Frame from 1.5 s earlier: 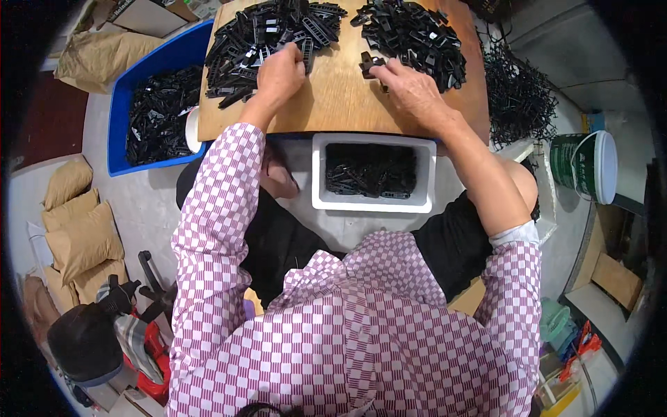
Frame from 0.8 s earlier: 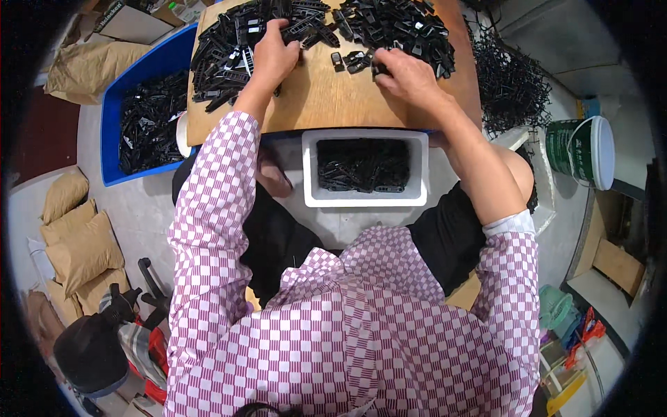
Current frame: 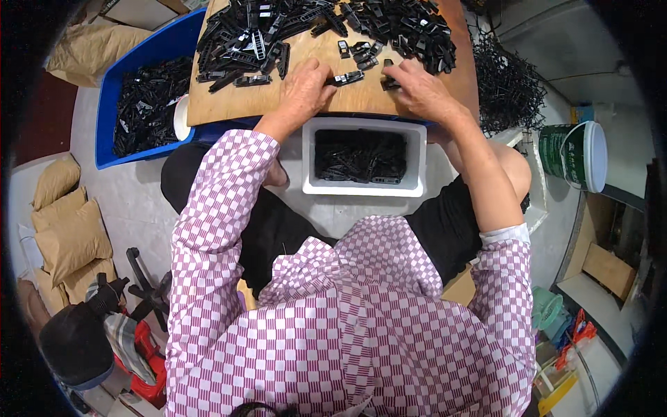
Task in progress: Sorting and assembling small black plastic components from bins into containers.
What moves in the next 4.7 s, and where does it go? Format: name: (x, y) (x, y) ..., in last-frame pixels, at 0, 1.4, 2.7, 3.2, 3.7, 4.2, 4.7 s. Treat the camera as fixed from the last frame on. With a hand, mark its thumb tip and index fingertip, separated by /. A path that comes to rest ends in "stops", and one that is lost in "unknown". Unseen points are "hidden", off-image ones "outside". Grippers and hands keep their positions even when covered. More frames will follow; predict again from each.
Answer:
long black plastic clip base: (344, 78) (332, 84) (333, 96) stops
small black plastic clip cap: (390, 82) (358, 84) (345, 94) stops
long black plastic clip base: (283, 59) (283, 59) (329, 65) (344, 85) (339, 87) (342, 87) (345, 87)
small black plastic clip cap: (389, 64) (389, 64) (384, 73) (379, 72) (350, 84) (361, 74) (360, 86)
left hand: (329, 84)/(327, 77) (327, 95)/(326, 85) (320, 71)/(320, 64) (332, 91)/(331, 82) (335, 98)/(332, 88) stops
right hand: (402, 83)/(394, 74) (365, 93)/(370, 83) (387, 77)/(388, 66) (384, 82)/(387, 72) (362, 97)/(369, 89) (371, 86)/(376, 76) (361, 100)/(366, 91)

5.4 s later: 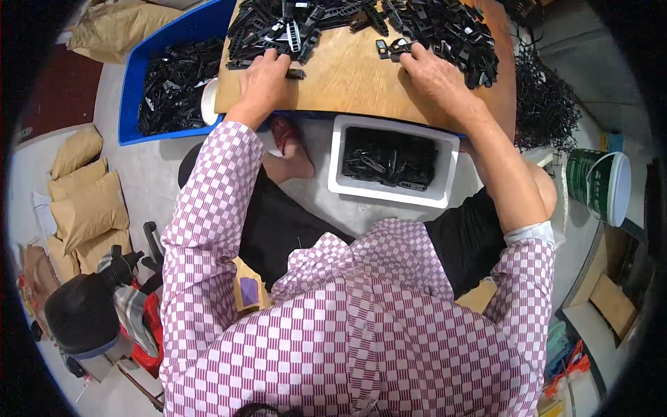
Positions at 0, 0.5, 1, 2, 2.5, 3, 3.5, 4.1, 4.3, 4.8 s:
long black plastic clip base: (289, 73) (378, 86) (373, 85) (370, 90) stops
small black plastic clip cap: (399, 56) (425, 77) (386, 83) (381, 90) stops
long black plastic clip base: hidden hidden (303, 46) (327, 56) (359, 67) (378, 73) (383, 78) (380, 78) (374, 72) (369, 132)
small black plastic clip cap: hidden (396, 55) (396, 55) (404, 59) (411, 73) (395, 72) (401, 77) (394, 77) (387, 73) (380, 132)
left hand: (281, 72)/(284, 61) (373, 93)/(371, 83) (362, 96)/(361, 85) (322, 59)/(312, 48) (348, 65)/(354, 51) (364, 75)/(362, 67) (371, 78)/(367, 70) (370, 80)/(366, 71) (365, 75)/(361, 66) (348, 76)/(351, 66)
right hand: (410, 73)/(409, 62) (430, 84)/(431, 71) (395, 100)/(403, 92) (403, 66)/(405, 56) (415, 78)/(418, 69) (399, 80)/(408, 72) (406, 83)/(413, 77) (397, 82)/(405, 75) (387, 80)/(397, 74) (374, 54)/(378, 41)

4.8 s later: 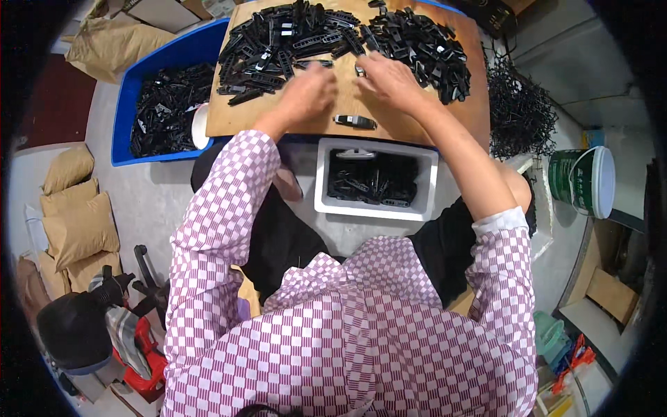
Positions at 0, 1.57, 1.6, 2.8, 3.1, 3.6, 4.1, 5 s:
long black plastic clip base: (314, 64) (345, 100) (346, 99) (351, 105) (351, 105) (351, 105) (347, 110) (345, 113)
small black plastic clip cap: (361, 71) (353, 100) (355, 99) (361, 103) (361, 103) (361, 103) (357, 108) (355, 113)
long black plastic clip base: (352, 42) (352, 42) (352, 42) (348, 81) (349, 83) (354, 85) (354, 98) (358, 103)
small black plastic clip cap: (377, 69) (377, 69) (377, 69) (373, 91) (374, 79) (364, 84) (365, 100) (367, 103)
long black plastic clip base: hidden (350, 53) (350, 53) (350, 53) (350, 53) (350, 53) (350, 53) (366, 84)
left hand: (334, 101)/(337, 92) (339, 107)/(339, 99) (338, 107)/(338, 99) (346, 88)/(342, 76) (337, 90)/(335, 79) (343, 93)/(342, 85) (338, 102)/(337, 94) (364, 78)/(370, 71)
right hand: (359, 79)/(362, 67) (357, 108)/(366, 101) (352, 108)/(361, 101) (378, 98)/(378, 89) (381, 90)/(384, 82) (371, 95)/(380, 90) (368, 89)/(367, 81) (405, 93)/(407, 84)

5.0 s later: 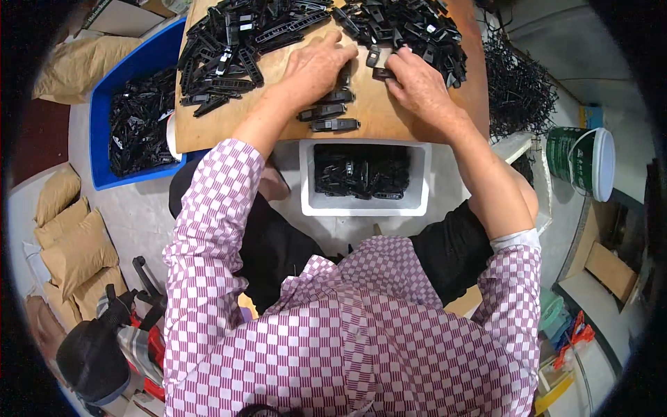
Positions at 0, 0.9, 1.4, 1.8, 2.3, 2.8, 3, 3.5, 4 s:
long black plastic clip base: (321, 112) (321, 112) (333, 118) hidden hidden hidden hidden hidden hidden
small black plastic clip cap: (333, 109) (333, 109) (345, 118) hidden hidden hidden hidden hidden hidden
long black plastic clip base: (345, 73) (354, 84) (342, 91) hidden hidden hidden hidden hidden hidden
small black plastic clip cap: (382, 74) (371, 89) (354, 89) hidden hidden hidden hidden hidden hidden
long black plastic clip base: hidden hidden hidden (313, 20) (331, 23) (330, 87) (330, 92) (353, 110) (356, 109)
small black plastic clip cap: (372, 57) (372, 57) (372, 57) (372, 57) (371, 47) (372, 95) (376, 90) (377, 88) (370, 116)
left hand: (343, 64)/(350, 56) (340, 84)/(338, 76) (321, 93)/(331, 82) (327, 79)/(327, 67) (323, 31)/(325, 17) (317, 91)/(315, 76) (304, 97)/(308, 79) (332, 100)/(341, 87) (340, 104)/(337, 96)
right hand: (391, 77)/(393, 67) (376, 97)/(385, 91) (360, 98)/(364, 90) (381, 98)/(377, 89) (377, 69)/(376, 61) (377, 94)/(381, 83) (382, 94)/(386, 84) (376, 91)/(386, 84) (377, 124)/(387, 115)

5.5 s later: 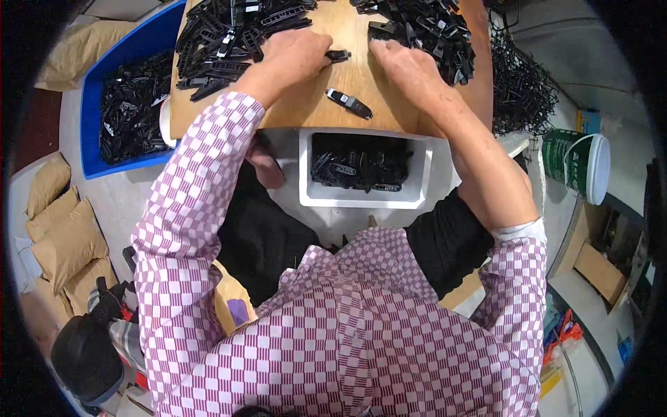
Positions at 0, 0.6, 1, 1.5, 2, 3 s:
long black plastic clip base: (333, 55) (331, 73) (333, 74) (345, 82) stops
small black plastic clip cap: (379, 34) (392, 93) (391, 97) (382, 79) (388, 72) (361, 82)
left hand: (324, 58)/(318, 48) (318, 84)/(316, 67) (324, 79)/(329, 63) (329, 74)/(336, 64) (335, 74)/(336, 63) (337, 82)/(338, 71)
right hand: (387, 61)/(381, 51) (394, 83)/(387, 64) (410, 95)/(390, 80) (387, 86)/(383, 81) (391, 75)/(398, 67) (363, 87)/(375, 82)

